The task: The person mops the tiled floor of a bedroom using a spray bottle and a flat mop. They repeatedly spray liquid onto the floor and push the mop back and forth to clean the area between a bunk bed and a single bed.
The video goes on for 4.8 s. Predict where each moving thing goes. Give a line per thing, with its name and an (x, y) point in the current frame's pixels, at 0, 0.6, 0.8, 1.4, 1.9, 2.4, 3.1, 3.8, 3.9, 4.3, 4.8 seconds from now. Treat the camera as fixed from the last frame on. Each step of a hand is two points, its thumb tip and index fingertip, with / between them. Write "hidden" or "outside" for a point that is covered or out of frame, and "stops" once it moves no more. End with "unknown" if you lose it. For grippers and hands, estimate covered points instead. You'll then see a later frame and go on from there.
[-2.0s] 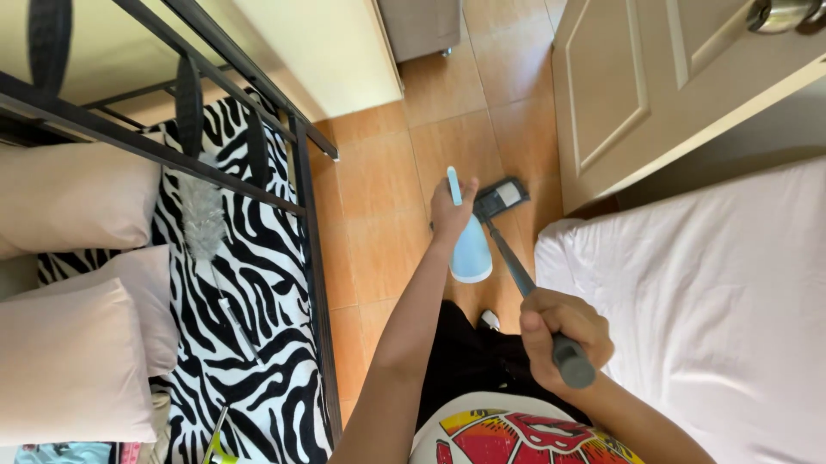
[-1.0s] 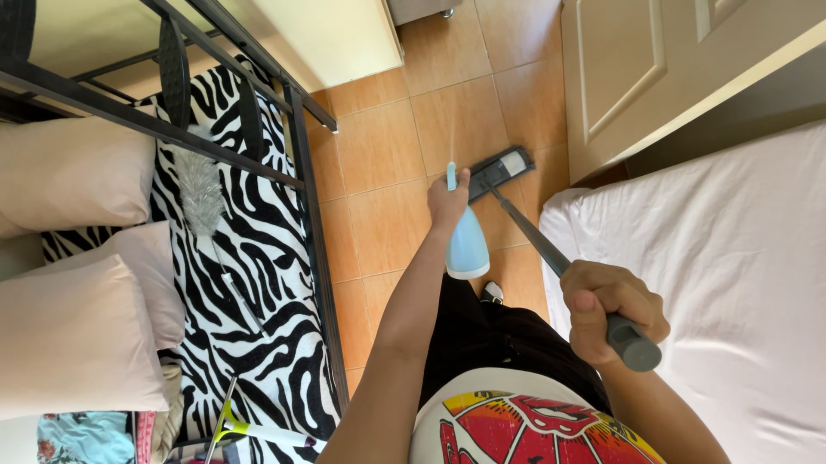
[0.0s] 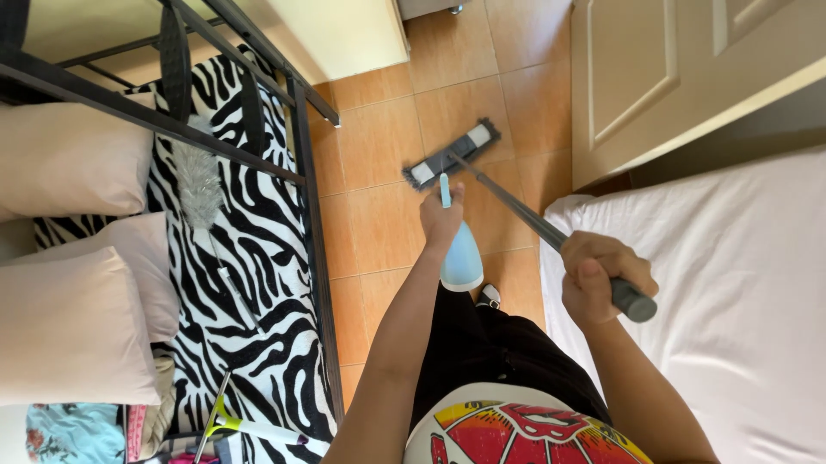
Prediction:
gray flat mop: (523, 213) (516, 207) (512, 188) (494, 189) (494, 191) (516, 181) (547, 245) (551, 257) (547, 252) (535, 267) (531, 225)
left hand: (462, 183)/(455, 192) (460, 173)/(456, 183) (463, 176)/(458, 187) (462, 177)/(458, 183) (485, 182)/(474, 191) (489, 185)/(477, 197) (483, 178)/(473, 187) (481, 179)/(471, 186) (482, 181)/(472, 187) (479, 185)/(468, 190) (490, 182)/(476, 186)
right hand: (589, 256)/(597, 276) (544, 269)/(551, 289) (534, 240)/(549, 260) (502, 233)/(518, 250) (506, 232)/(514, 255) (541, 236)/(549, 257) (602, 295)/(606, 325) (583, 320)/(595, 351) (575, 318)/(587, 348) (542, 336)/(563, 360) (573, 267)/(580, 290)

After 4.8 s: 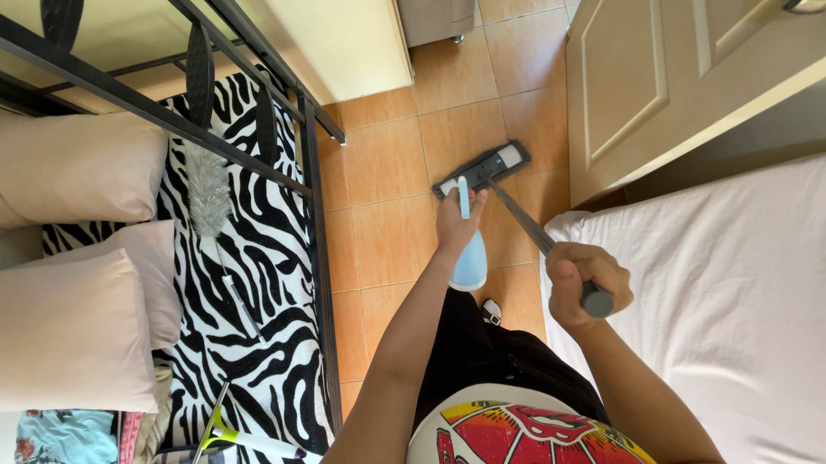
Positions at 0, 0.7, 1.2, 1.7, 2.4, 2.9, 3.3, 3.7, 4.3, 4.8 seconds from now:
light blue spray bottle: (470, 255) (473, 271) (459, 277) (457, 276) (447, 282) (441, 301) (451, 326) (452, 330) (446, 328) (431, 329)
gray flat mop: (525, 222) (518, 237) (538, 298) (534, 293) (526, 323) (519, 329) (548, 398) (548, 437) (527, 420) (457, 277)
left hand: (485, 192)/(472, 198) (488, 202)/(478, 215) (457, 211)/(449, 221) (459, 215)/(449, 223) (449, 221)/(439, 229) (431, 239)/(422, 244) (448, 258)/(437, 263) (447, 266)/(436, 270) (444, 261)/(432, 264) (432, 266)/(423, 266)
right hand: (565, 259)/(572, 283) (532, 311)/(545, 333) (601, 378)/(611, 400) (588, 352)/(600, 370) (587, 396)/(596, 415) (567, 389)/(577, 406) outside outside outside (478, 359)/(489, 368)

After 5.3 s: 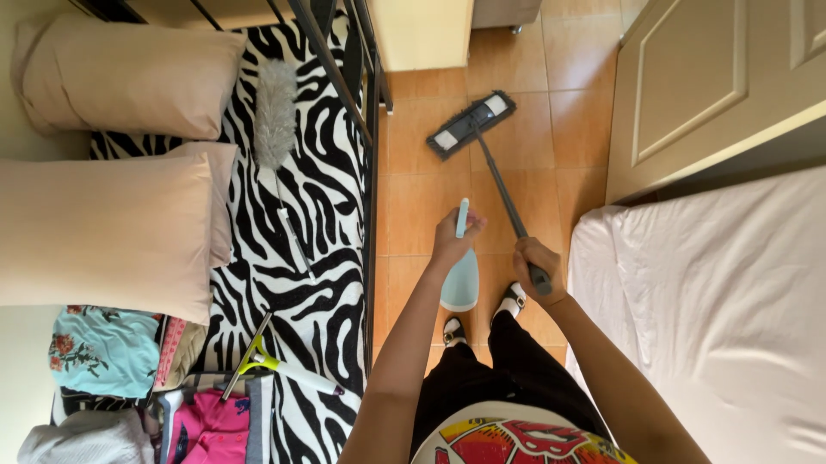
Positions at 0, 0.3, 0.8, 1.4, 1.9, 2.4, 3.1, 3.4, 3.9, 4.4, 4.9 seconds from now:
light blue spray bottle: (461, 273) (479, 249) (497, 242) (516, 246) (526, 241) (527, 245) (512, 268) (508, 275) (514, 300) (521, 304) (518, 314)
gray flat mop: (503, 193) (529, 201) (571, 178) (584, 195) (646, 241) (647, 238) (617, 197) (576, 163) (576, 189) (593, 224) (620, 265)
left hand: (484, 219)/(474, 216) (507, 197)/(490, 194) (525, 182)/(510, 190) (540, 181)/(528, 191) (549, 174)/(533, 183) (546, 176)/(530, 191) (534, 208)/(518, 207) (528, 220)/(511, 214) (536, 245)/(519, 234) (551, 256)/(535, 242) (552, 270)/(536, 254)
right hand: (520, 254)/(527, 266) (528, 247)/(537, 263) (562, 238)/(574, 256) (601, 265)/(604, 279) (681, 314)/(689, 340) (683, 308)/(694, 337) (650, 267)/(656, 286) (585, 231)/(592, 241) (579, 255)/(591, 269) (597, 296)/(613, 319) (644, 319)/(652, 348)

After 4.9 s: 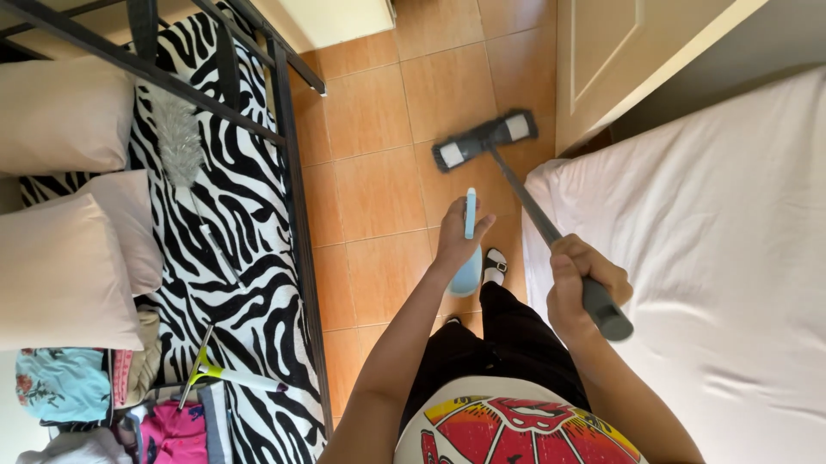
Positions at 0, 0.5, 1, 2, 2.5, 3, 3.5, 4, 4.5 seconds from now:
light blue spray bottle: (469, 266) (462, 291) (467, 332) (459, 418) outside outside outside outside outside
gray flat mop: (529, 204) (543, 235) (551, 270) outside outside outside outside outside outside
left hand: (493, 216)/(476, 203) (490, 244)/(474, 230) (482, 269)/(469, 268) (468, 361)/(450, 353) (443, 423)/(420, 402) outside outside outside outside
right hand: (558, 252)/(568, 279) (585, 289)/(595, 313) (628, 312)/(632, 343) outside outside outside outside outside outside

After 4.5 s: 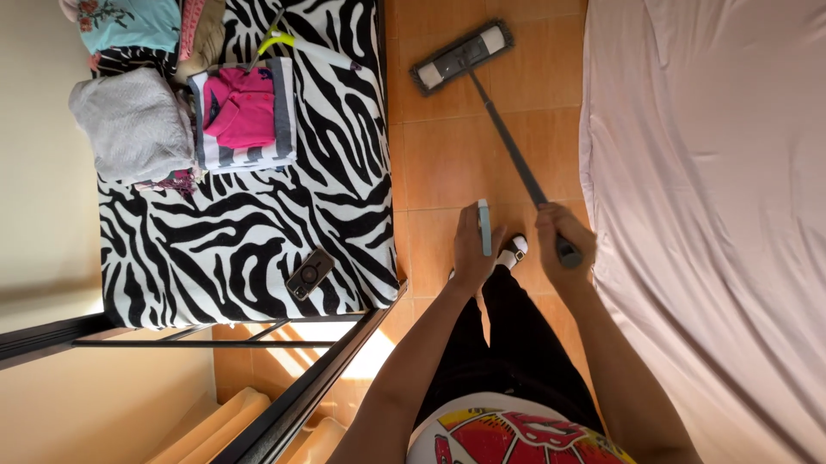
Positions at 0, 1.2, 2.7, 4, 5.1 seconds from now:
light blue spray bottle: (485, 235) (566, 354) (531, 335) (548, 339) (531, 366)
gray flat mop: (514, 152) (617, 302) (694, 450) (720, 451) (653, 375)
left hand: (504, 224)/(485, 201) (582, 337)/(561, 317) (533, 271)/(520, 275) (558, 273)/(548, 278) (533, 319)/(513, 310)
right hand: (546, 219)/(544, 234) (655, 375)/(659, 388) outside outside outside

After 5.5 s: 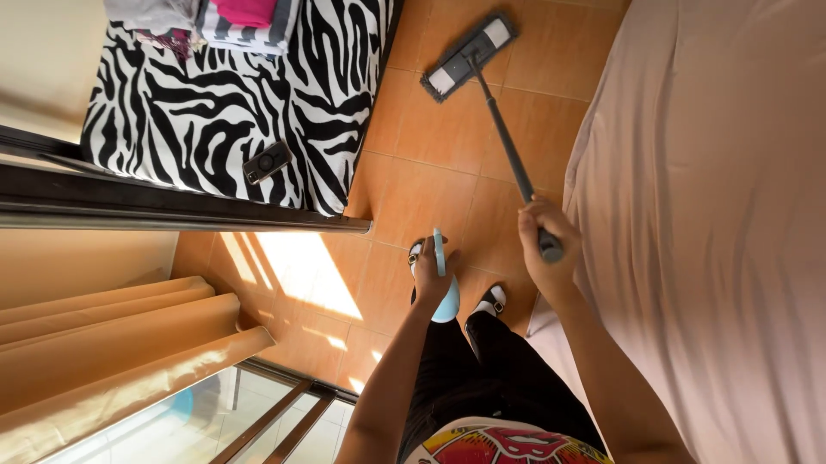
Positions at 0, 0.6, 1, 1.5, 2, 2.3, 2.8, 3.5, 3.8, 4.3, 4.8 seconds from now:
light blue spray bottle: (445, 291) (459, 277) (453, 292) (458, 300) (461, 311) (461, 318) (441, 323) (368, 309) (426, 329) (433, 282) (424, 272)
gray flat mop: (506, 139) (510, 129) (531, 147) (529, 236) (504, 221) (497, 281) (436, 253) (291, 330) (340, 297) (390, 261) (348, 223)
left hand: (460, 257)/(446, 244) (475, 238)/(462, 223) (467, 254)/(454, 238) (475, 261)/(463, 246) (477, 269)/(466, 252) (475, 274)/(460, 259) (451, 281)/(430, 268) (380, 286)/(352, 295) (403, 304)/(380, 309) (381, 253)/(387, 263) (380, 249)/(389, 260)
right hand: (524, 223)/(530, 237) (508, 205)/(519, 222) (542, 221)/(549, 238) (576, 297)/(580, 326) (528, 294)/(536, 311) (572, 408)/(573, 402) (443, 343)/(453, 346) (311, 345)/(340, 341) (386, 298)/(406, 286) (429, 269)/(442, 262) (384, 217)/(395, 208)

